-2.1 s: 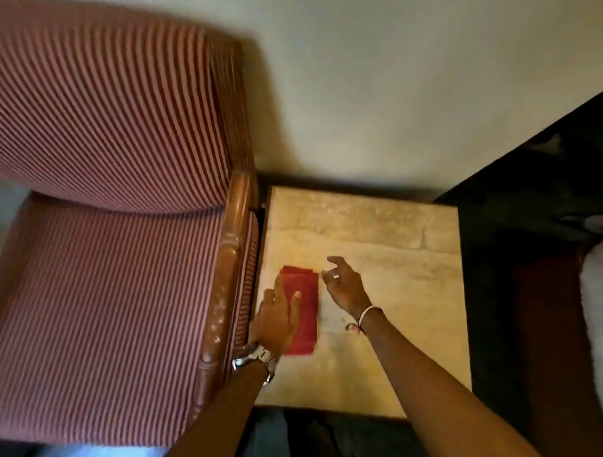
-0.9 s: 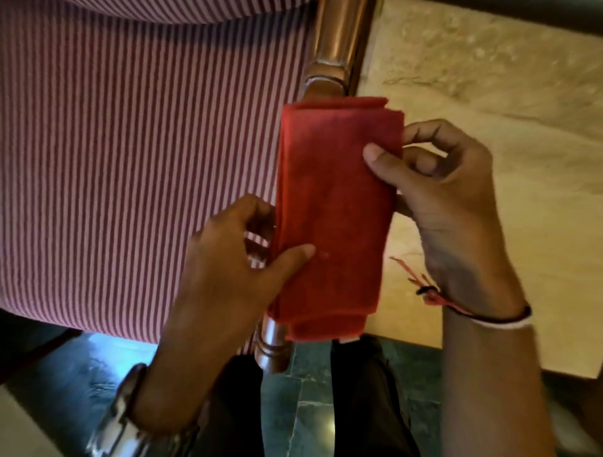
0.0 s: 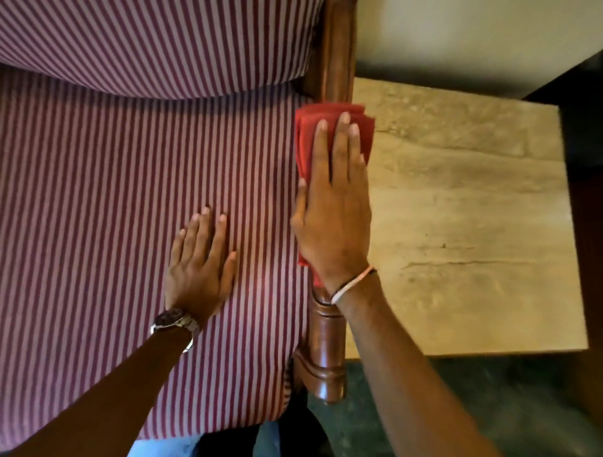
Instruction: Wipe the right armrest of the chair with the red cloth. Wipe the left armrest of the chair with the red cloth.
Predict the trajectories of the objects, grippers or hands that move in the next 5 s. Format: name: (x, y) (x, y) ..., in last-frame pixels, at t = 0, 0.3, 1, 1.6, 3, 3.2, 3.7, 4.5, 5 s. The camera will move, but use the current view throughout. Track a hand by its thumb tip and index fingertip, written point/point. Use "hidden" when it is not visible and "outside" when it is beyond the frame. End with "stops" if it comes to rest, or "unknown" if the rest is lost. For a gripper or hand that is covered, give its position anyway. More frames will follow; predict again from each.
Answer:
folded red cloth: (332, 188) (326, 267) (328, 149) (324, 220) (327, 112) (318, 266) (320, 290) (322, 278) (310, 270)
left hand: (229, 253)/(217, 218) (228, 254)/(213, 219) (228, 255)/(213, 219) (227, 254)/(213, 219) (226, 256)/(212, 220) (227, 255)/(213, 219) (227, 254)/(213, 218) (238, 250)/(225, 228) (306, 277)/(295, 241)
right hand: (309, 178)/(332, 126) (297, 246)/(324, 189) (305, 137)/(335, 81) (305, 210)/(329, 157) (301, 98)/(335, 46) (293, 270)/(311, 213) (290, 304)/(312, 235) (352, 244)/(371, 211) (340, 219)/(328, 209)

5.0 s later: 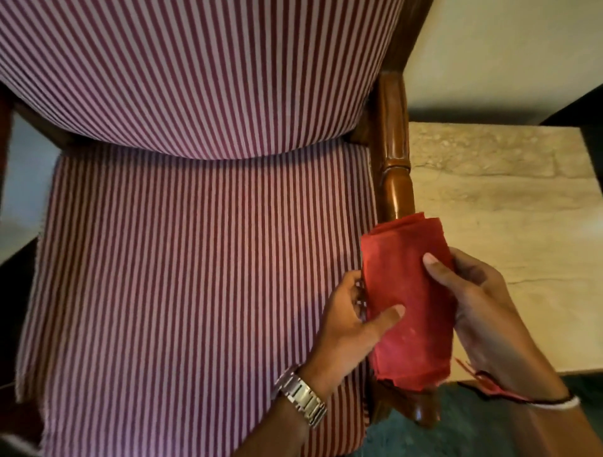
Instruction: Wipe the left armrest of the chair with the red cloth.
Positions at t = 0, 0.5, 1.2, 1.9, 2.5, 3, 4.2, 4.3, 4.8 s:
folded red cloth: (410, 302) outside outside outside outside outside outside outside outside
left hand: (402, 308)/(381, 275) outside outside outside outside outside outside outside outside
right hand: (428, 256)/(414, 247) (44, 211)/(24, 198) (138, 266)/(154, 230) (141, 264)/(156, 228) (137, 263)/(155, 228) (140, 264)/(157, 229) (140, 262)/(155, 227) (139, 262)/(154, 226) (134, 266)/(152, 229)

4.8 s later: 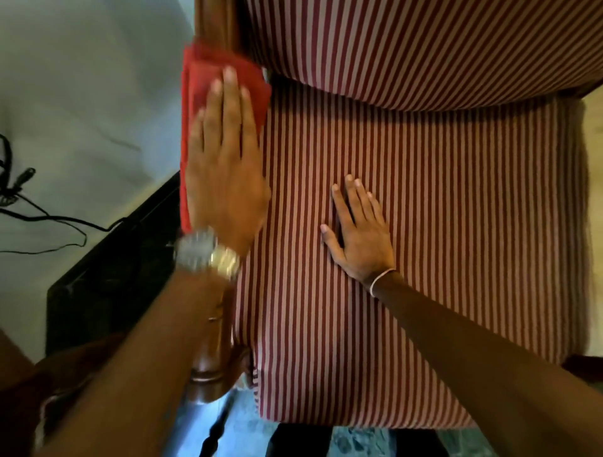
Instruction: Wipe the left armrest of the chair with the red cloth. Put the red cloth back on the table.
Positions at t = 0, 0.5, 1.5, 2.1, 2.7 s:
folded red cloth: (223, 143) (221, 235) outside outside outside
left hand: (243, 154)/(233, 88) (210, 228)/(175, 209) outside outside outside
right hand: (325, 225)/(340, 187) (247, 197)/(247, 182) outside outside outside

